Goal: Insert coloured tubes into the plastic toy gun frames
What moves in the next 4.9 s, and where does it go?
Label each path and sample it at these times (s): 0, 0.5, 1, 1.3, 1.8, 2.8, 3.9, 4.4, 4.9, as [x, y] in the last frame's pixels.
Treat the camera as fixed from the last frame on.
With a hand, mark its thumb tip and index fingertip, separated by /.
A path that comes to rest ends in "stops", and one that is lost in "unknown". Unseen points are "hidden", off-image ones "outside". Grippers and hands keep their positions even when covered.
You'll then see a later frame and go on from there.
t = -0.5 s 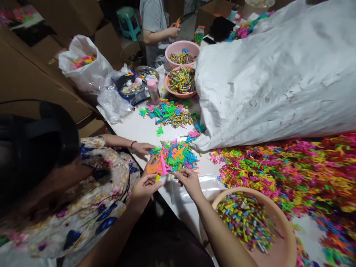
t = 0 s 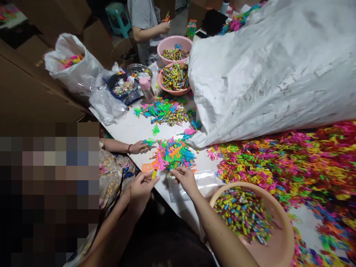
bunch of orange and pink toy guns: [155, 165] [158, 166] [150, 165] [149, 169] [152, 167] [156, 166] [146, 140] [148, 138] [151, 135]
green and orange toy gun bunch: [174, 156] [177, 158] [164, 153] [164, 157] [167, 156] [168, 156] [156, 130] stops
left hand: [158, 176]/[154, 174] [161, 178]/[157, 177] [151, 175]/[148, 173] [150, 177]/[147, 176] [152, 176]/[150, 174] [156, 174]/[154, 172] [144, 146]/[144, 145] unknown
right hand: [171, 169]/[175, 174] [174, 172]/[176, 177] [161, 164]/[163, 168] [160, 167]/[162, 171] [164, 165]/[165, 169] [166, 165]/[167, 169] [154, 136]/[154, 140] [156, 136]/[156, 141] [152, 144]/[154, 138]

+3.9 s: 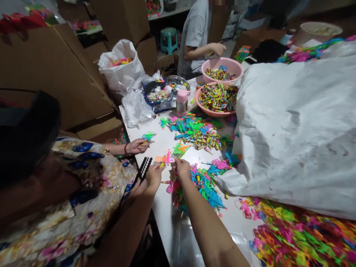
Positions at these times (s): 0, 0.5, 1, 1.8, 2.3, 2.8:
bunch of orange and pink toy guns: [165, 159] [169, 157] [173, 155] [175, 165] [161, 161] [143, 157]
right hand: [176, 157]/[175, 163] [178, 158]/[176, 163] [171, 166]/[174, 158] [179, 178]/[181, 167] [185, 212]/[182, 200] [182, 257]/[174, 249]

